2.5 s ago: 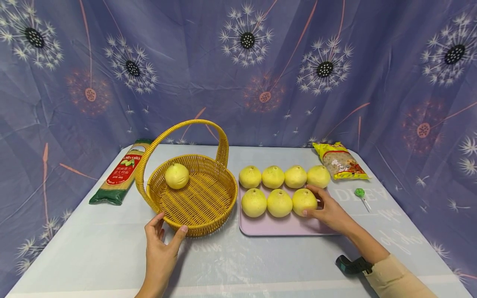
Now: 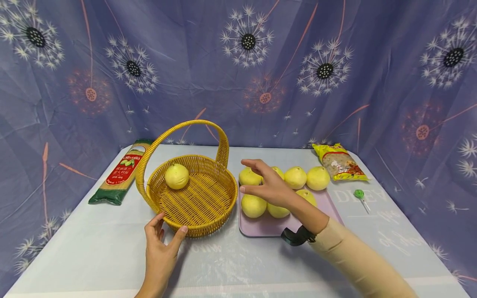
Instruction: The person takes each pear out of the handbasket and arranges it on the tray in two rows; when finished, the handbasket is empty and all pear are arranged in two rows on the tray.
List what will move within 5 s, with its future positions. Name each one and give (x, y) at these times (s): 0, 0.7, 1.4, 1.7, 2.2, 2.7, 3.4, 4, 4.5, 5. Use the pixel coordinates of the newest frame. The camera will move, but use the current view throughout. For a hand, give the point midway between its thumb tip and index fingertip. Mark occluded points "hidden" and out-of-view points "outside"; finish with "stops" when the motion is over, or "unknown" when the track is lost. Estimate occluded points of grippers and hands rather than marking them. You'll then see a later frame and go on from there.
right hand: (241, 175) (215, 167) (192, 160) (185, 157) (174, 153) (173, 153) (173, 163) (171, 168) (171, 171) (171, 174)

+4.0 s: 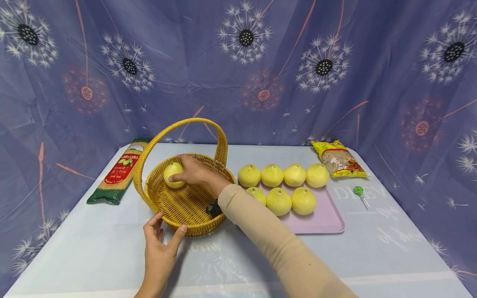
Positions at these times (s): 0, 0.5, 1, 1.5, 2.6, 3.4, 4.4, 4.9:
right hand: (169, 167) (169, 170) (169, 173) (170, 177) (168, 181) (168, 182) (164, 171) (167, 165)

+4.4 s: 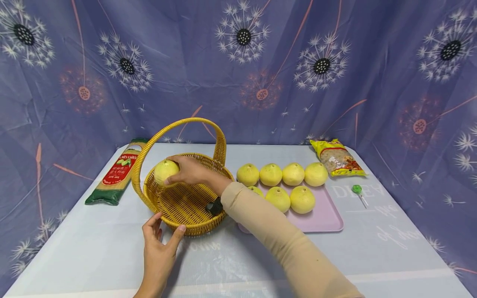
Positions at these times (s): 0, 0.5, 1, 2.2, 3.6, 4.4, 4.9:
round yellow pear: (167, 174) (169, 168) (176, 166) (201, 162) (258, 161) (295, 168) (310, 173)
right hand: (162, 171) (165, 165) (172, 162) (200, 158) (261, 157) (299, 165) (315, 170)

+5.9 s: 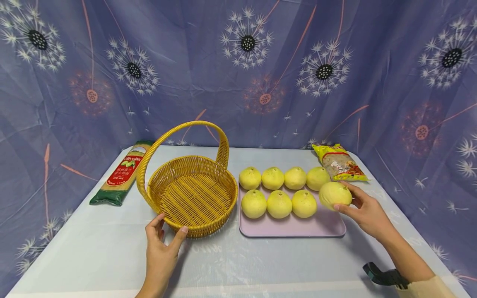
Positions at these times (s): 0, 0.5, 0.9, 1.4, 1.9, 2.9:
right hand: (339, 195) (337, 199) (334, 201) stops

